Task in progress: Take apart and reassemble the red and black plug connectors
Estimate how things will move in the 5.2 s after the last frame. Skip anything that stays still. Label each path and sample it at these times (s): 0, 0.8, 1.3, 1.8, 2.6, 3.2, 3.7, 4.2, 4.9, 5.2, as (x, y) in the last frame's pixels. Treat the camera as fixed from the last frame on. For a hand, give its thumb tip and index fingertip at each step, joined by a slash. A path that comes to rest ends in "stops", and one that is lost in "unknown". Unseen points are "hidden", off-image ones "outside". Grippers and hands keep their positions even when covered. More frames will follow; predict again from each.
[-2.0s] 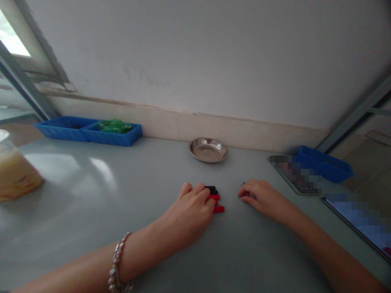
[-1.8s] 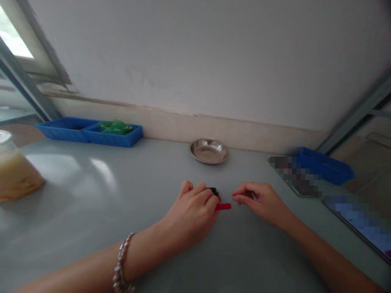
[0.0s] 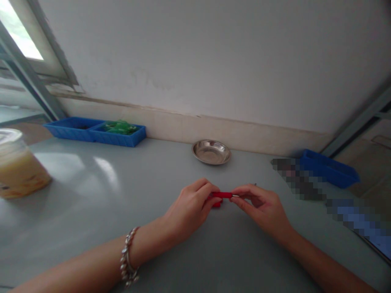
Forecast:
red connector body: (223, 195) (224, 197) (224, 197) (224, 196) (217, 188) hidden hidden (209, 186) stops
red connector body: (216, 206) (216, 206) (216, 206) (216, 206) (216, 206) (216, 206) (214, 209) (220, 213) (224, 198) (224, 198)
small metal connector tip: (235, 196) (238, 199) (237, 198) (237, 197) (229, 189) (210, 185) (215, 185) stops
small metal connector tip: hidden hidden hidden hidden hidden hidden hidden (246, 185) (236, 199) (234, 198)
left hand: (218, 197)/(220, 197) (219, 199)/(222, 198) (219, 198)/(222, 199) (218, 198)/(222, 198) (212, 190)/(215, 189) (207, 186)/(207, 185) (216, 213)/(215, 211) (215, 214)/(212, 214) (220, 201)/(220, 201) (219, 201)/(222, 198)
right hand: (233, 200)/(230, 196) (233, 202)/(235, 208) (232, 201)/(234, 201) (229, 205)/(229, 193) (235, 196)/(234, 192) (250, 186)/(248, 183) (246, 189)/(247, 187) (243, 187)/(242, 188) (231, 204)/(235, 202) (233, 197)/(232, 205)

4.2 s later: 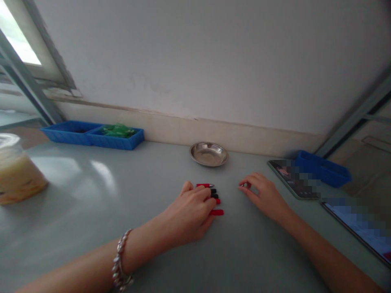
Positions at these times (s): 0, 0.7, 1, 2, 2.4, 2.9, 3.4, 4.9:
red connector body: (216, 212) (219, 199) (220, 198) (221, 198) (221, 198) (209, 182) (205, 184) (206, 185)
small metal connector tip: (242, 186) (232, 200) (231, 199) (234, 199) (233, 200) (221, 182) (213, 184) (213, 184)
left hand: (212, 214)/(210, 214) (216, 202)/(216, 202) (216, 201)/(218, 199) (218, 200)/(218, 200) (217, 201)/(218, 200) (207, 185)/(207, 185) (204, 182)/(204, 184) (210, 208)/(208, 205)
right hand: (240, 188)/(238, 188) (228, 204)/(231, 203) (229, 197)/(229, 206) (228, 204)/(229, 203) (227, 205)/(226, 196) (231, 199)/(230, 185) (245, 190)/(246, 187) (246, 188)/(247, 189)

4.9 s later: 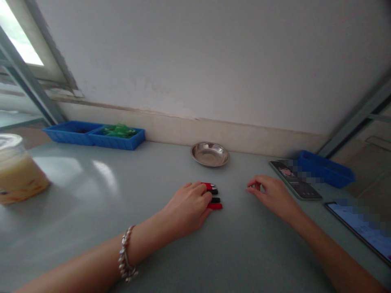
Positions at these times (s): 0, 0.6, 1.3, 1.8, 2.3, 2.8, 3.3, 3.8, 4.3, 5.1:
red connector body: (215, 206) (220, 198) (221, 198) (221, 196) (222, 196) (222, 196) (214, 185) (204, 180) (207, 183) (206, 184)
small metal connector tip: (249, 187) (231, 198) (231, 197) (231, 197) (231, 197) (233, 197) (225, 186) (212, 180) (215, 182) (215, 183)
left hand: (211, 209)/(209, 206) (214, 199)/(217, 198) (215, 201)/(220, 198) (215, 200)/(219, 198) (216, 200)/(220, 198) (216, 201)/(220, 197) (207, 188)/(210, 185) (200, 179)/(201, 179) (198, 182)/(203, 181) (211, 213)/(210, 208)
right hand: (247, 189)/(248, 190) (229, 201)/(230, 200) (230, 196)/(228, 202) (228, 202)/(225, 193) (231, 198)/(231, 207) (228, 201)/(228, 197) (229, 204)/(228, 194) (255, 187)/(254, 184) (250, 188)/(251, 188) (234, 201)/(231, 199)

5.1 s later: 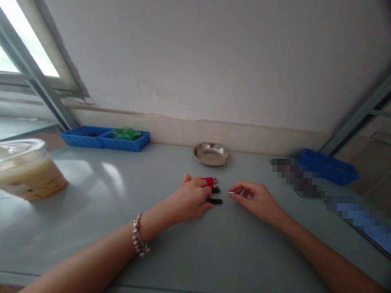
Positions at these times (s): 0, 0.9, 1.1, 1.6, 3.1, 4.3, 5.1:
black connector body: (214, 201) (221, 191) (221, 192) (222, 192) (224, 192) (207, 183) (205, 183)
black connector body: (215, 190) (215, 190) (215, 190) (215, 190) (215, 190) (215, 190) (216, 211)
small metal connector tip: (232, 193) (231, 191) (232, 192) (230, 191) (233, 192) (215, 182) (215, 183)
left hand: (211, 206)/(210, 201) (215, 194)/(219, 191) (214, 195)/(217, 190) (215, 195)/(218, 190) (219, 196)/(219, 192) (199, 181)/(203, 181) (215, 218)/(215, 213)
right hand: (232, 194)/(230, 193) (231, 194)/(229, 192) (231, 195)/(229, 192) (230, 192)/(228, 196) (232, 193)/(235, 202) (258, 191)/(259, 193) (247, 187)/(249, 190)

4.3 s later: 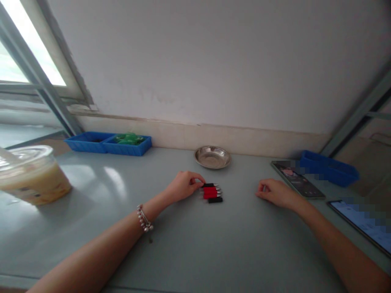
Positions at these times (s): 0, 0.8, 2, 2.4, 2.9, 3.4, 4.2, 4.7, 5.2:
black connector body: (216, 200) (219, 214) (223, 199) stops
small metal connector tip: hidden (248, 190) (232, 199) stops
left hand: (201, 185)/(205, 184) (217, 220)/(217, 215) (218, 203)/(221, 199) (218, 203)/(221, 199) (217, 202)/(219, 196) (217, 203)/(219, 199) (219, 203)/(221, 198) (219, 202)/(221, 198) (218, 198)/(219, 198)
right hand: (258, 193)/(260, 196) (247, 190)/(250, 193) (229, 203)/(228, 199) (230, 200)/(228, 203) (231, 200)/(230, 199) (230, 202)/(228, 201) (228, 202)/(227, 202) (228, 201)/(229, 204) (229, 199)/(232, 210)

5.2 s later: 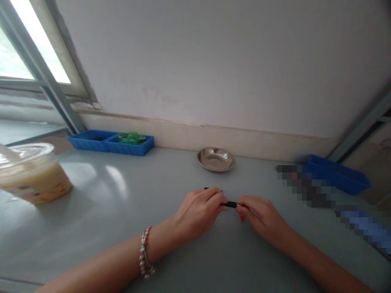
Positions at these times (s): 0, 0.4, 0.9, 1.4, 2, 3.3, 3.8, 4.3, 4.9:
red connector body: hidden hidden hidden hidden (215, 206) (216, 215) (224, 220) (229, 205) (230, 203)
black connector body: (230, 204) (228, 206) (229, 206) (229, 207) (212, 188) stops
small metal connector tip: hidden hidden hidden hidden (225, 207) (226, 215) (234, 219) (239, 205) (239, 204)
small metal connector tip: (239, 206) (238, 208) (239, 209) (239, 208) (220, 189) stops
left hand: (225, 205)/(226, 204) (221, 206)/(225, 207) (223, 205)/(227, 205) (224, 208)/(227, 207) (208, 187)/(210, 188) (224, 225)/(222, 211) (228, 224)/(220, 219) (225, 211)/(223, 206) (226, 208)/(223, 205)
right hand: (237, 206)/(239, 218) (236, 210)/(234, 212) (236, 211)/(235, 211) (237, 209)/(235, 214) (239, 202)/(235, 190) (241, 205)/(234, 200) (232, 213)/(234, 223) (237, 203)/(242, 219) (238, 203)/(238, 212)

